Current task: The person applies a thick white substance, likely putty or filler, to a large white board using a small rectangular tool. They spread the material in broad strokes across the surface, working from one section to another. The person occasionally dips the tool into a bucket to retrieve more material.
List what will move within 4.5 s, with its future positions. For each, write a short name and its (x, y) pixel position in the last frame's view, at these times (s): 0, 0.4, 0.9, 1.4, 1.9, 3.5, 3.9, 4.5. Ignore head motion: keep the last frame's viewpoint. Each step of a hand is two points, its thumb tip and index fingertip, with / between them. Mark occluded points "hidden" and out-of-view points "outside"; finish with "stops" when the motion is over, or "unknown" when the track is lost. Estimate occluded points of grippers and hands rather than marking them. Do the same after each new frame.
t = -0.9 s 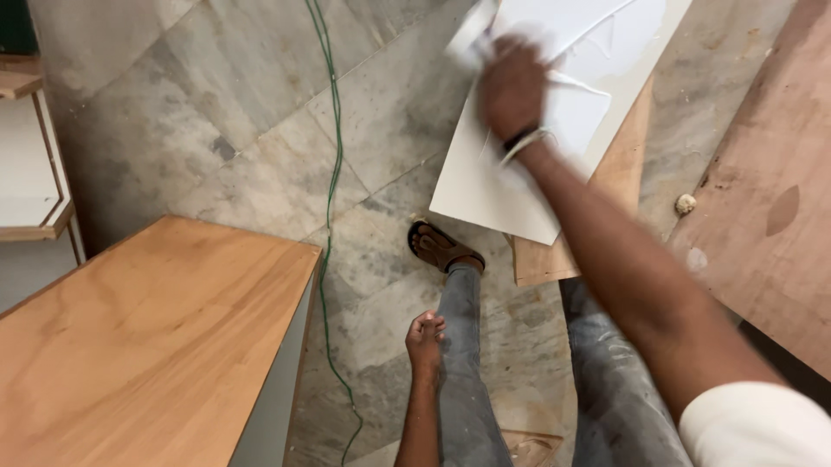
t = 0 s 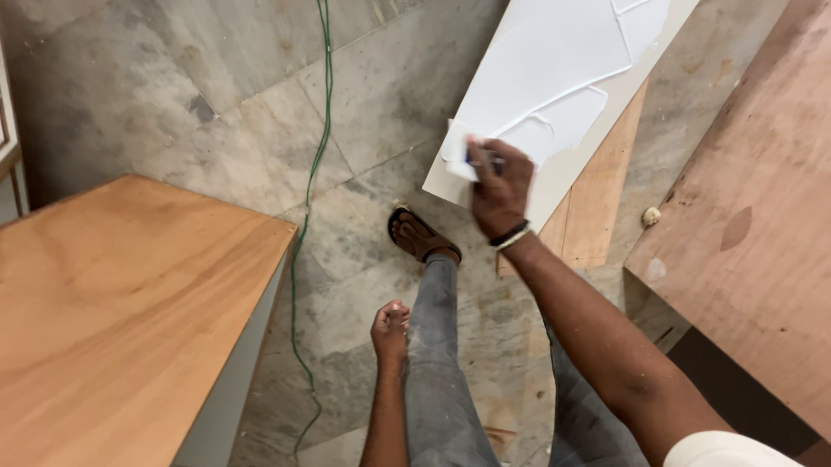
small rectangular putty scraper: (465, 152) (658, 90) (477, 150) (513, 205) (515, 112) (572, 254) (621, 204) (716, 106)
large white L-shaped board: (571, 71) (571, 71) (571, 71) (571, 71) (571, 71) (571, 71) (571, 71) (601, 100)
left hand: (397, 306)/(402, 305) (454, 296)/(456, 292) (512, 321)/(514, 313) (513, 319)/(515, 314) (515, 318)/(513, 312) (583, 328)/(583, 323) (549, 340)/(550, 332) (463, 224)/(467, 215)
right hand: (480, 178)/(462, 154) (642, 132)/(632, 109) (521, 161)/(498, 136) (554, 196)/(533, 179) (549, 134)/(544, 107) (608, 241)/(583, 233) (638, 94)/(632, 83) (724, 129)/(712, 119)

